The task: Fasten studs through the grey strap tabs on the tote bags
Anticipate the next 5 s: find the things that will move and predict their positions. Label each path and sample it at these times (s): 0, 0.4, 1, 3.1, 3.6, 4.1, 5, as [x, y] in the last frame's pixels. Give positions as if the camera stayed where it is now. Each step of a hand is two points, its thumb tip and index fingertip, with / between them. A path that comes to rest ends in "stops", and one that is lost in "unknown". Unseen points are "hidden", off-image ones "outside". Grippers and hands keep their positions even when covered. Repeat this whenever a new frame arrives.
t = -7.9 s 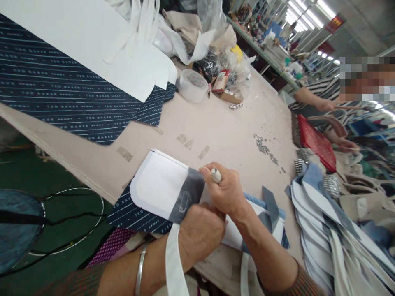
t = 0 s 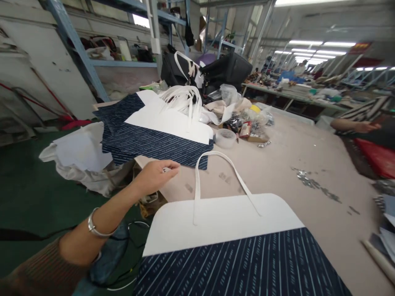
white and navy tote bag panel: [228, 243] [232, 248] [229, 247] hidden hidden hidden [259, 241]
left hand: [179, 170]/[179, 169] [226, 213]/[222, 197] [227, 212]/[222, 200] unknown

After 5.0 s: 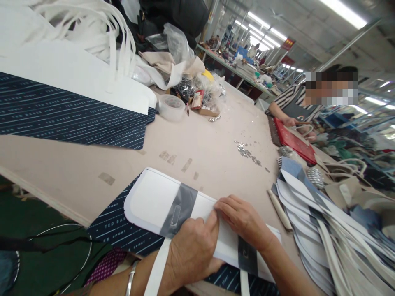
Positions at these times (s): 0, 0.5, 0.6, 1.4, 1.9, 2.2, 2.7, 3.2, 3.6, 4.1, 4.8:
cream-handled metal hand tool: [280, 210] [280, 210] [280, 210] [292, 211] [241, 209] [240, 209] [240, 206] [242, 206] [235, 202] [209, 182] [235, 205]
left hand: [222, 260]/[219, 217] [222, 258]/[219, 220] [222, 259]/[219, 220] [223, 245]/[219, 209] [222, 242]/[218, 210] [222, 240]/[218, 209] [222, 238]/[220, 211] [221, 238]/[219, 211] [217, 233]/[218, 210] [218, 234]/[216, 219] [216, 232]/[215, 228]
right hand: [221, 212]/[215, 212] [220, 206]/[214, 203] [225, 204]/[221, 200] [294, 209]/[295, 202] [265, 194]/[264, 196] [265, 194]/[264, 197] [271, 190]/[265, 192] [273, 190]/[267, 195] [237, 189]/[227, 194] [195, 168]/[193, 178] [251, 179]/[243, 187]

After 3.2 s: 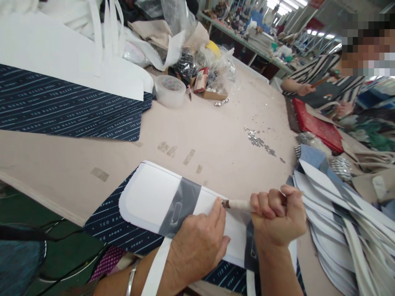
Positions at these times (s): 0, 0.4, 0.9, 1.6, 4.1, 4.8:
cream-handled metal hand tool: [252, 206] [240, 202] [208, 181] [242, 211] [276, 217] [276, 217]
left hand: [226, 238]/[225, 208] [222, 233]/[224, 207] [223, 235]/[221, 218] [221, 232]/[220, 228] [224, 243]/[239, 199] [189, 238]/[213, 189]
right hand: [295, 191]/[287, 196] [247, 190]/[234, 196] [195, 163]/[192, 175] [268, 179]/[255, 188] unknown

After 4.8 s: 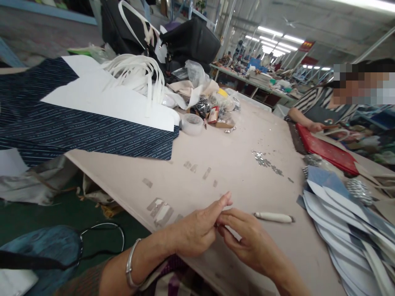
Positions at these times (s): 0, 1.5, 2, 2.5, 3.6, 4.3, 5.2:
white and navy tote bag panel: [102, 117] [85, 105] [93, 191] [136, 225] [199, 234] [206, 228] [207, 215]
small silver stud: hidden hidden hidden hidden [225, 229] [216, 232] [214, 236]
left hand: [212, 230]/[229, 194] [147, 153]/[150, 151] [209, 201]/[211, 203] unknown

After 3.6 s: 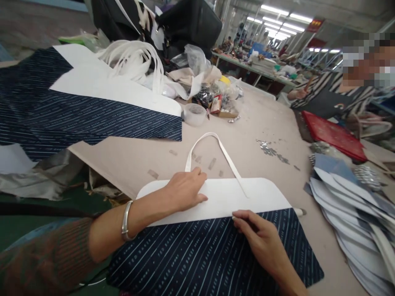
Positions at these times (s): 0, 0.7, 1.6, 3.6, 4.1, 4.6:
white and navy tote bag panel: [213, 220] [218, 214] [220, 201] hidden hidden hidden
small silver stud: [233, 217] [224, 219] [222, 224] hidden hidden hidden
small metal backing washer: hidden hidden hidden [297, 167] [295, 166] [271, 172]
left hand: [204, 197]/[202, 183] [210, 194]/[207, 180] [221, 203]/[220, 206] unknown
right hand: [236, 219]/[232, 217] [228, 219]/[224, 219] [228, 224]/[224, 226] [293, 172]/[295, 172] [292, 170]/[295, 167] [273, 169]/[269, 175]

